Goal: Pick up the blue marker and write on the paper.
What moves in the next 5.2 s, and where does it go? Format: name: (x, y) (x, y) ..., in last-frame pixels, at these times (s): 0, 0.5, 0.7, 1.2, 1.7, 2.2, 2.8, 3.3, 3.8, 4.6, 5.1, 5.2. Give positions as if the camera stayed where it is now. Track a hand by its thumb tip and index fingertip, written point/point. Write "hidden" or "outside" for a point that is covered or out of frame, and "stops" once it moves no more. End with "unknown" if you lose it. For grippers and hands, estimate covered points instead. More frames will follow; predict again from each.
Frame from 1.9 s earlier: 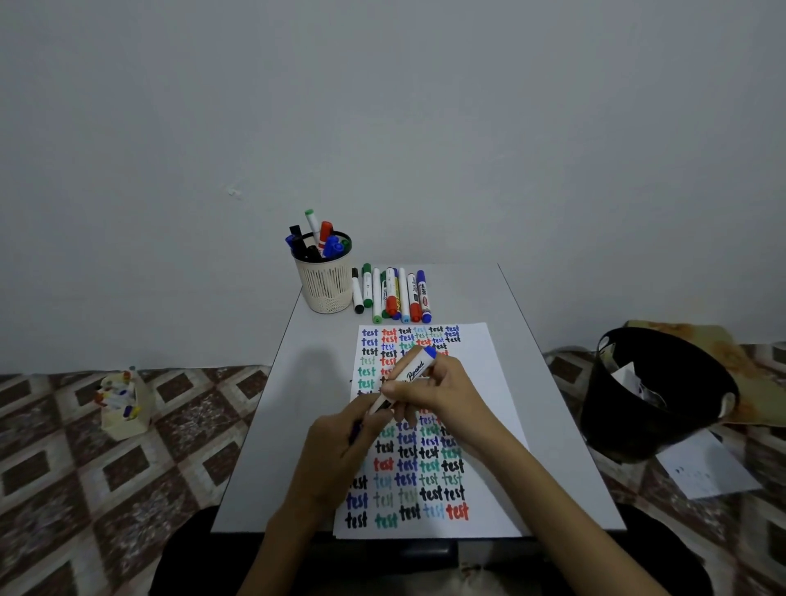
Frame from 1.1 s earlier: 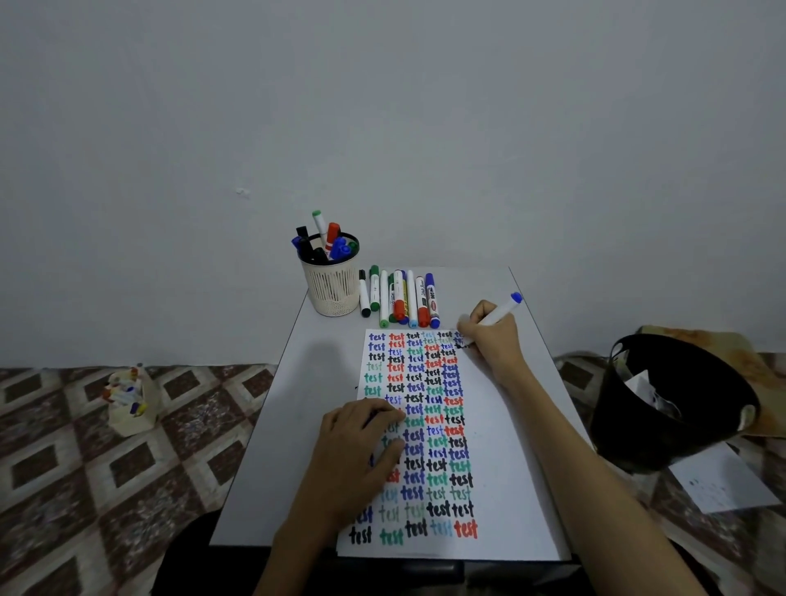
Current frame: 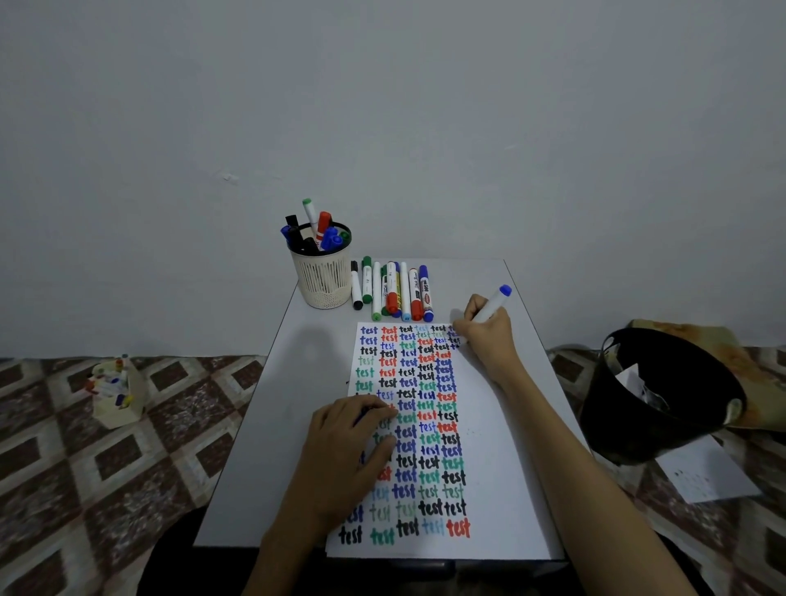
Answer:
blue whiteboard marker: (485, 312) (486, 312) (488, 312) (489, 311) (489, 308) (466, 329) (423, 394) (413, 408) (398, 410) (344, 195) (337, 230) (337, 230)
blue marker cap: hidden hidden hidden hidden hidden (362, 412) (367, 416) (355, 416) (362, 415) (348, 165) (338, 226) (338, 226)
left hand: (393, 432)/(397, 409) (393, 433)/(397, 408) (393, 433)/(395, 409) (394, 433)/(396, 408) (393, 434)/(394, 408) (366, 417)/(368, 403) (376, 420)/(374, 403) (362, 423)/(367, 409) (370, 417)/(371, 403) (360, 406)/(349, 367) stops
right hand: (456, 327)/(469, 325) (459, 328)/(472, 324) (462, 326)/(472, 324) (463, 320)/(476, 323) (464, 324)/(475, 322) (453, 312)/(451, 322) (405, 377)/(424, 390) (392, 416)/(387, 409) (376, 419)/(377, 413) (346, 181)/(350, 154) (392, 230)/(387, 213) (424, 265)/(418, 258)

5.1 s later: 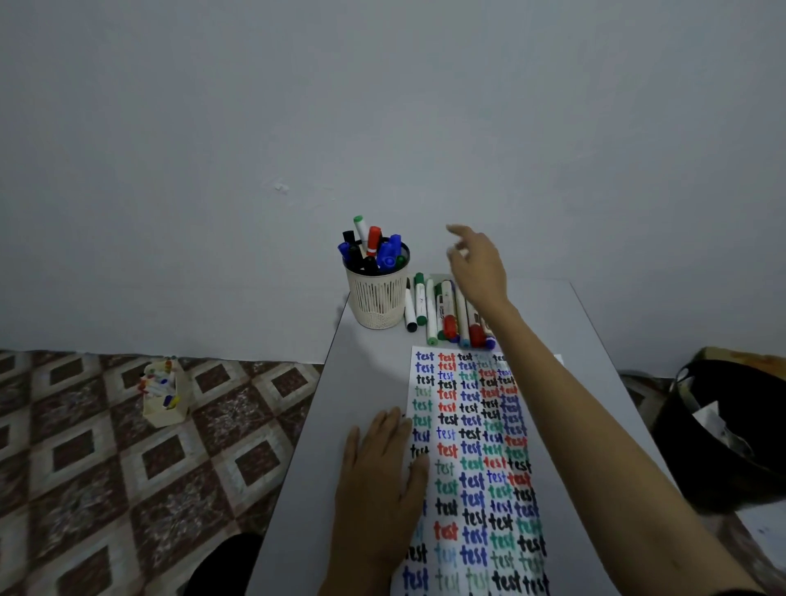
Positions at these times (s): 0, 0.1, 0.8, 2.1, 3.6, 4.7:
blue marker with red logo: (489, 319) (489, 319) (494, 308) (509, 462) (579, 356) (586, 356)
blue marker cap: hidden hidden (473, 293) hidden hidden (415, 449)
left hand: (428, 453)/(408, 401) (424, 455)/(409, 403) (428, 455)/(407, 404) (469, 500)/(474, 473) (453, 484)/(455, 453) (453, 484)/(455, 454)
right hand: (453, 249)/(448, 229) (484, 287)/(477, 278) (491, 303)/(506, 322) (458, 461)/(477, 455) (531, 366)/(549, 371) (540, 364)/(557, 370)

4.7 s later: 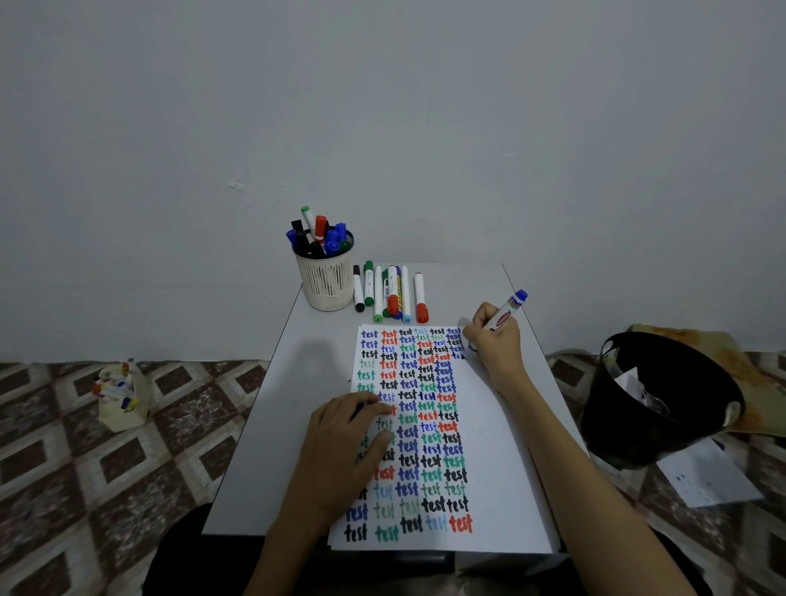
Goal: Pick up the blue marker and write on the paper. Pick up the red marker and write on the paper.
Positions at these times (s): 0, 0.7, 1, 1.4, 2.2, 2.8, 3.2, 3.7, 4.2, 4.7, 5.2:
blue marker with red logo: (500, 317) (502, 316) (520, 321) (450, 352) (406, 392) (386, 380) (392, 350) (369, 184) (339, 229) (346, 231) (346, 231)
blue marker cap: (359, 407) (358, 407) (359, 408) (353, 404) (358, 408) (346, 400) (364, 361) (377, 149) (339, 225) (346, 228) (346, 228)
red whiteboard marker: (420, 297) (420, 297) (420, 297) (420, 297) (420, 297) (420, 297) (420, 297) (420, 297) (417, 296) (414, 295) (438, 282)
left hand: (387, 427)/(391, 406) (387, 426)/(392, 404) (372, 424)/(368, 387) (363, 406)/(360, 392) (363, 410)/(368, 394) (359, 403)/(358, 382) (376, 404)/(333, 356) (386, 418)/(366, 370) (388, 424)/(375, 370) (388, 423)/(371, 369) (381, 413)/(367, 368)
right hand: (468, 330)/(479, 332) (472, 328)/(482, 328) (476, 306)/(497, 316) (437, 329)/(445, 346) (389, 374)/(414, 385) (396, 339)/(393, 357) (393, 353)/(390, 337) (364, 192)/(389, 134) (340, 228)/(339, 218) (413, 297)/(425, 291) (426, 293)/(432, 293)

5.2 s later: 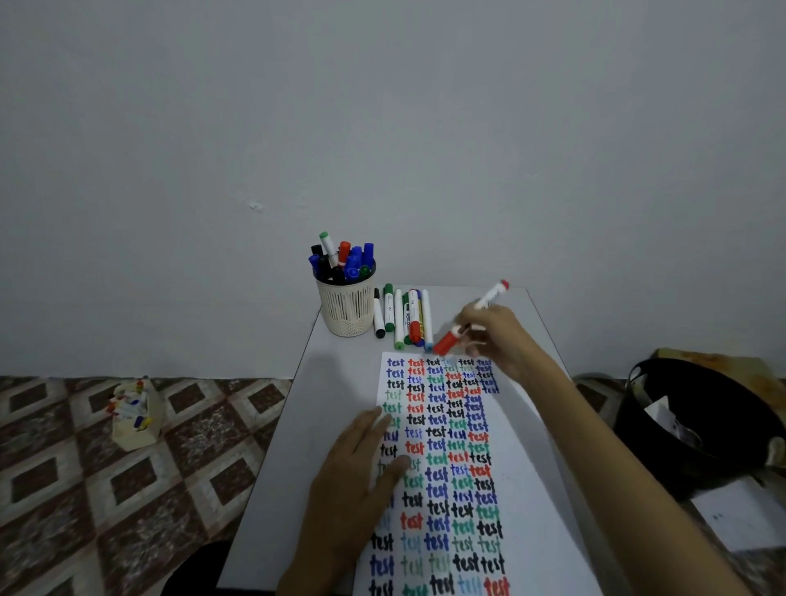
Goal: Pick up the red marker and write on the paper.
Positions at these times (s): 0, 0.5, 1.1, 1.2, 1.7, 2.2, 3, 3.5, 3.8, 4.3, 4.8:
red whiteboard marker: (472, 317) (440, 444) (442, 469) (444, 469) (483, 417) (539, 374) (531, 373) (533, 371) (534, 370) (537, 370) (540, 369)
red marker cap: (446, 343) hidden hidden hidden (383, 488) (388, 459) stops
left hand: (410, 458)/(392, 403) (404, 456)/(416, 444) (410, 475)/(417, 450) (409, 474)/(416, 448) (405, 458)/(409, 443) (414, 471)/(420, 449) stops
right hand: (453, 323)/(459, 323) (390, 431)/(414, 435) (381, 443)/(409, 446) (381, 443)/(411, 448) (432, 382)/(436, 386) (493, 374)/(512, 372) (490, 377)/(503, 376) (493, 378)/(507, 377) (494, 377)/(509, 376) (497, 376)/(513, 375) (502, 374)/(515, 374)

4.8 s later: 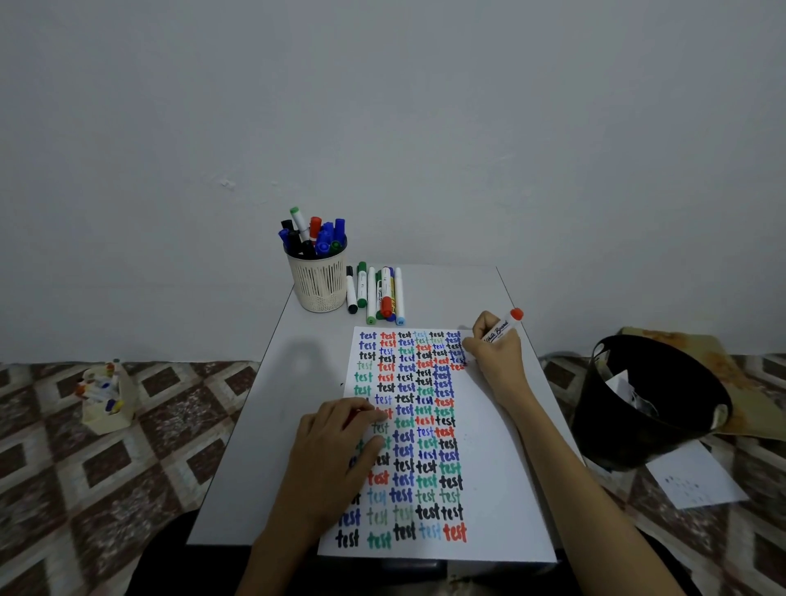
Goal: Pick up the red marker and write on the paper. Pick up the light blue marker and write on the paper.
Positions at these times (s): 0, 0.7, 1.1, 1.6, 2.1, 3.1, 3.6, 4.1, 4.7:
red whiteboard marker: (496, 333) (480, 327) (433, 385) (408, 406) (402, 419) (354, 202) (312, 241) stops
red marker cap: (352, 415) (353, 411) (356, 409) (359, 416) (359, 419) (367, 173) (337, 212) (314, 244) (314, 244)
white marker with light blue end: (399, 295) (399, 295) (399, 295) (399, 295) (399, 295) (399, 295) (398, 294) (396, 294) (436, 283)
left hand: (379, 433)/(384, 414) (358, 415)/(355, 404) (359, 416)/(360, 397) (362, 422)/(364, 405) (358, 419)/(367, 408) (333, 421)/(322, 368) (338, 418)/(324, 370) stops
right hand: (467, 345)/(479, 344) (466, 328)/(460, 322) (428, 384)/(431, 376) (410, 411)/(410, 398) (402, 417)/(391, 412) (357, 207)/(375, 150) (314, 234)/(309, 230) (405, 297)/(397, 288) (446, 277)/(453, 267)

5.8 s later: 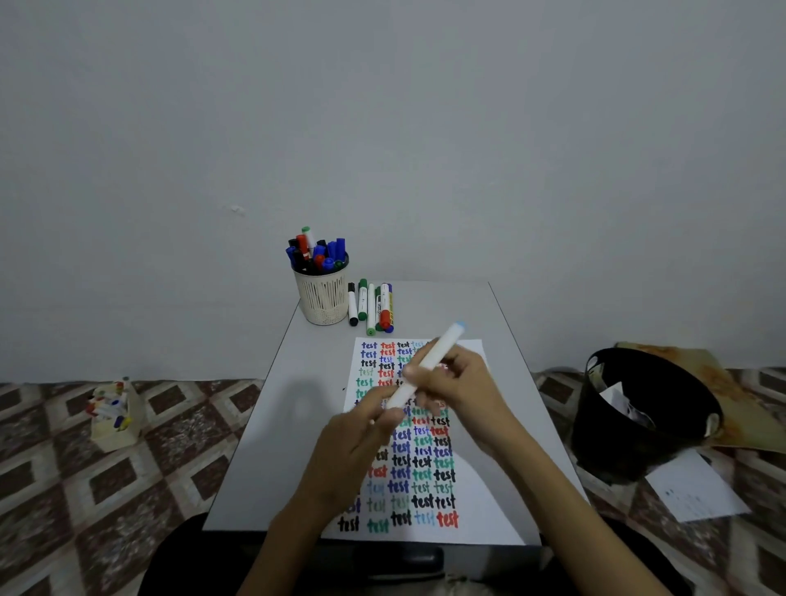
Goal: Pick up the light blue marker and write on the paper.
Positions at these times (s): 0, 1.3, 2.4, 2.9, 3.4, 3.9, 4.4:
white marker with light blue end: (422, 366) (487, 339) (494, 338) (499, 338) (493, 337) (504, 347) (426, 382)
white marker cap: (397, 401) hidden hidden hidden hidden (334, 425) (344, 412)
left hand: (400, 409)/(408, 400) (364, 430)/(375, 416) (363, 430)/(375, 416) (365, 430)/(375, 415) (366, 430)/(376, 415) (342, 434)/(344, 413) (347, 416)/(352, 398)
right hand: (406, 369)/(410, 371) (452, 362)/(464, 358) (458, 361)/(472, 357) (460, 358)/(475, 356) (459, 360)/(475, 357) (463, 335)/(478, 336) (410, 388)/(417, 379)

